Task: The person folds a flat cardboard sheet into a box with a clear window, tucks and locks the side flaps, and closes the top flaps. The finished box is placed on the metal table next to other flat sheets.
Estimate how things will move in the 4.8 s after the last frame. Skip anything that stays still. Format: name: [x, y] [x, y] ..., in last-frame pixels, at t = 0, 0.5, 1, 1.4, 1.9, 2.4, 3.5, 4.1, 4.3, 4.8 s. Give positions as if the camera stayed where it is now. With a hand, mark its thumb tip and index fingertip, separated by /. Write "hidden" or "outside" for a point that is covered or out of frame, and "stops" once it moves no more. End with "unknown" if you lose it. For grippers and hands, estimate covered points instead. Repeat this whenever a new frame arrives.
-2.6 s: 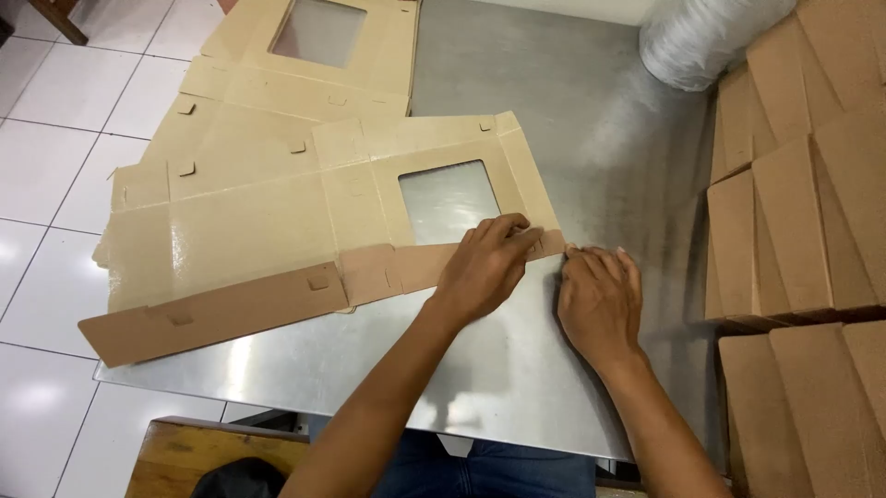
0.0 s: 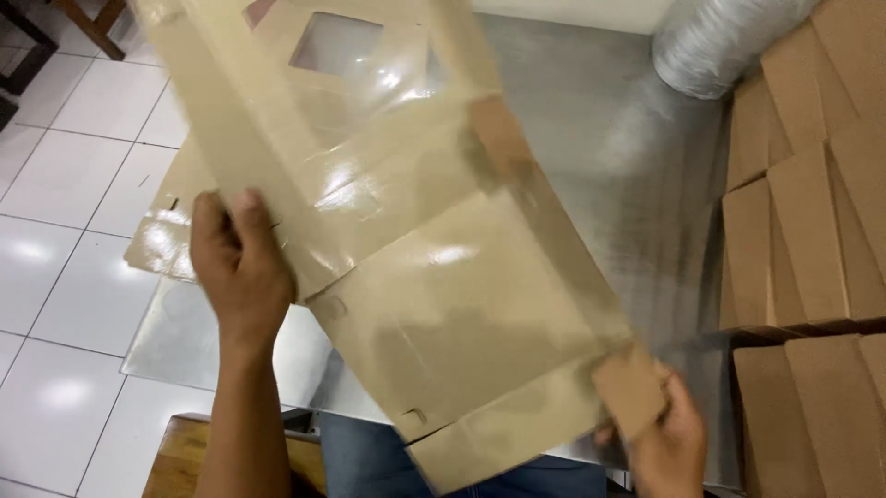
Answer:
tan cardboard box blank with clear window: [395, 228] [438, 228] [480, 180] [518, 136] [516, 139] [512, 138] [503, 140] [505, 138] [507, 138] [515, 139]
left hand: [249, 195]/[248, 235] [377, 323]/[387, 325] [585, 268]/[589, 260] [458, 313]/[441, 260] [454, 291]/[442, 281] [428, 280]/[435, 264] [426, 279]/[433, 267] [427, 278]/[433, 267] [427, 277]/[434, 266] [486, 291]/[445, 267]
right hand: [618, 383]/[627, 360] [639, 122]/[630, 120] unknown

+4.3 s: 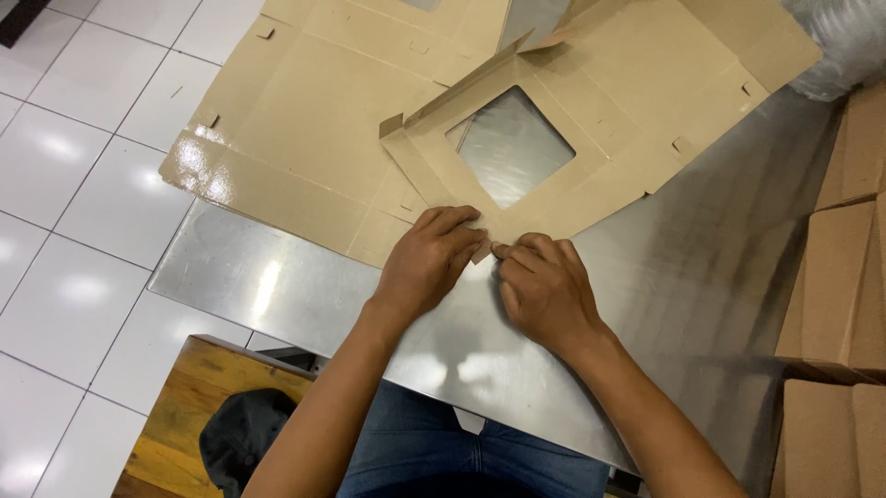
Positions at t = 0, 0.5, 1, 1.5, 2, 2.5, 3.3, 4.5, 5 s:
tan cardboard box blank with clear window: [599, 108] [604, 110] [603, 104] [595, 104] [591, 105] [591, 103] [593, 105] [602, 110] [600, 134]
left hand: [475, 248]/[485, 237] [533, 273]/[493, 240] [503, 228]/[492, 212] [492, 229]/[504, 215] [491, 227]/[500, 217] [490, 227]/[501, 217] [490, 227]/[501, 215] [498, 228]/[487, 218] [473, 229]/[462, 221]
right hand: [508, 268]/[506, 284] [618, 236]/[604, 207] [590, 216]/[590, 187] [574, 225]/[562, 194] [506, 284]/[487, 255] [593, 205]/[576, 186] [515, 263]/[510, 237] [607, 198]/[599, 166] [599, 253]/[594, 206]

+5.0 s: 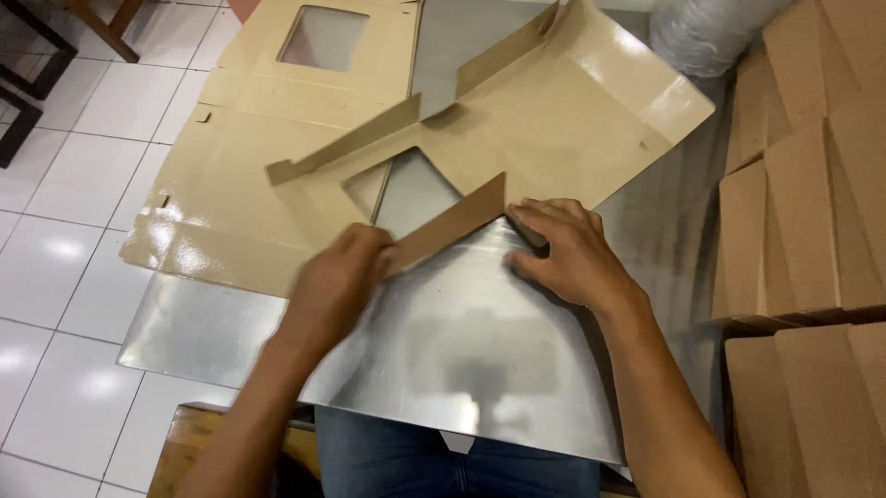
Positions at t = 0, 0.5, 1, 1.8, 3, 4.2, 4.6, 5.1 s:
tan cardboard box blank with clear window: [487, 149] [442, 173] [439, 174] [433, 171] [436, 168] stops
left hand: [392, 254]/[384, 248] [327, 288]/[328, 283] [440, 245]/[429, 236] [428, 240]/[434, 227] [430, 235]/[435, 215] stops
right hand: [517, 254]/[507, 212] [504, 253]/[485, 239] [483, 225]/[491, 226] [486, 245]/[465, 232] [457, 287]/[436, 266] [454, 283]/[431, 262] [492, 263]/[477, 261] [459, 281]/[449, 284]

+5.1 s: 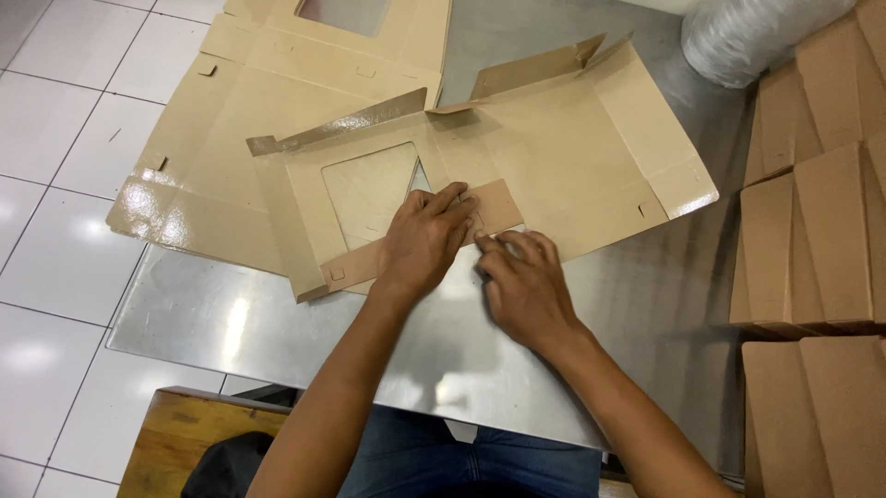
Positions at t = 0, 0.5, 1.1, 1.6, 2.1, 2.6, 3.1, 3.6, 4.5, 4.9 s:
tan cardboard box blank with clear window: [485, 155] [483, 160] [479, 165] [476, 166] [476, 167] [475, 167] [472, 159] [464, 160] stops
left hand: [469, 220]/[475, 204] [462, 227]/[469, 211] [450, 238]/[463, 216] [481, 260]/[477, 226] [539, 285]/[530, 230] [523, 243]/[519, 237] [499, 221]/[492, 179] [499, 223]/[503, 207] stops
right hand: [494, 270]/[484, 273] [629, 238]/[620, 211] [710, 214]/[716, 202] [668, 208]/[678, 187] [692, 206]/[686, 186] [681, 222]/[677, 201] [614, 224]/[604, 207] [540, 248]/[536, 253] [617, 222]/[612, 231] [574, 234]/[572, 232]

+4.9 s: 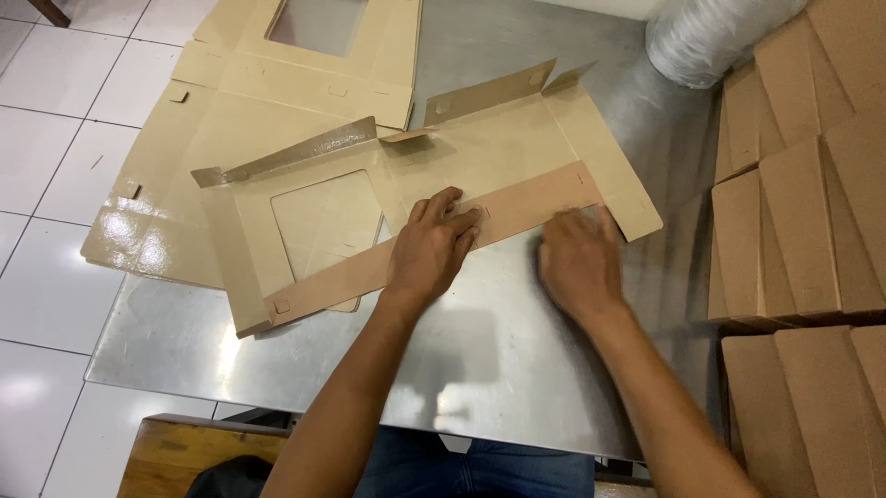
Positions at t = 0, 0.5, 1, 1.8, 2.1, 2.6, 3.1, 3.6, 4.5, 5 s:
tan cardboard box blank with clear window: [438, 173] [436, 174] [438, 173] [416, 198] [413, 199] [399, 194] stops
left hand: [474, 234]/[477, 219] [472, 233]/[475, 219] [473, 234]/[476, 218] [457, 271]/[446, 248] [528, 253]/[515, 207] [516, 224]/[499, 206] [521, 236]/[531, 231] [532, 237]/[551, 222] [542, 251]/[549, 223] [543, 250]/[551, 218]
right hand: [551, 239]/[549, 237] [482, 270]/[480, 278] [593, 230]/[587, 237] [623, 234]/[635, 214] [637, 232]/[636, 218] [644, 234]/[628, 218] [594, 230]/[602, 231] [578, 227]/[605, 217] [588, 224]/[588, 204] [570, 211]/[574, 205]

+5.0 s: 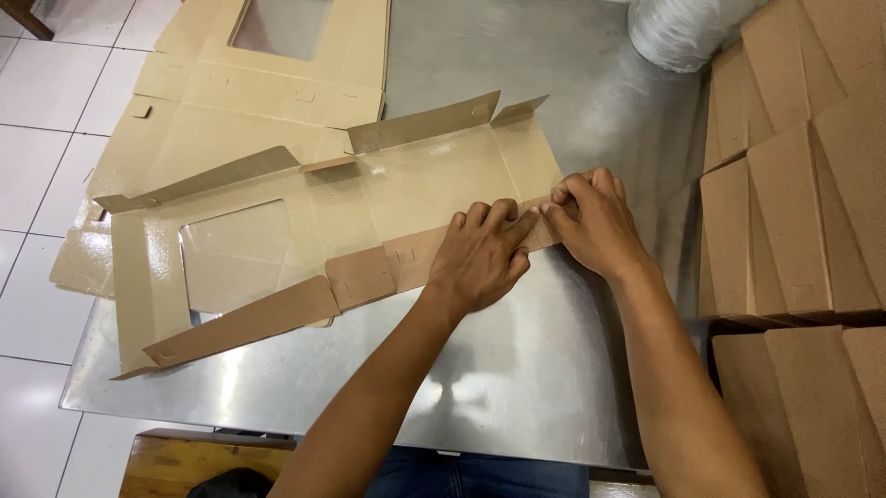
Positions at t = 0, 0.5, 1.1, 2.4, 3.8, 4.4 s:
tan cardboard box blank with clear window: [367, 203] [370, 204] [370, 205] [370, 206] [390, 300] [412, 330]
left hand: [524, 254]/[533, 219] [522, 249]/[532, 220] [521, 248]/[531, 222] [521, 248]/[530, 223] [529, 414]/[559, 377] outside/[554, 425]
right hand: [552, 212]/[556, 205] [552, 274]/[535, 262] [604, 268]/[597, 287] [550, 280]/[545, 297] [580, 279]/[608, 224] [579, 305]/[575, 301]

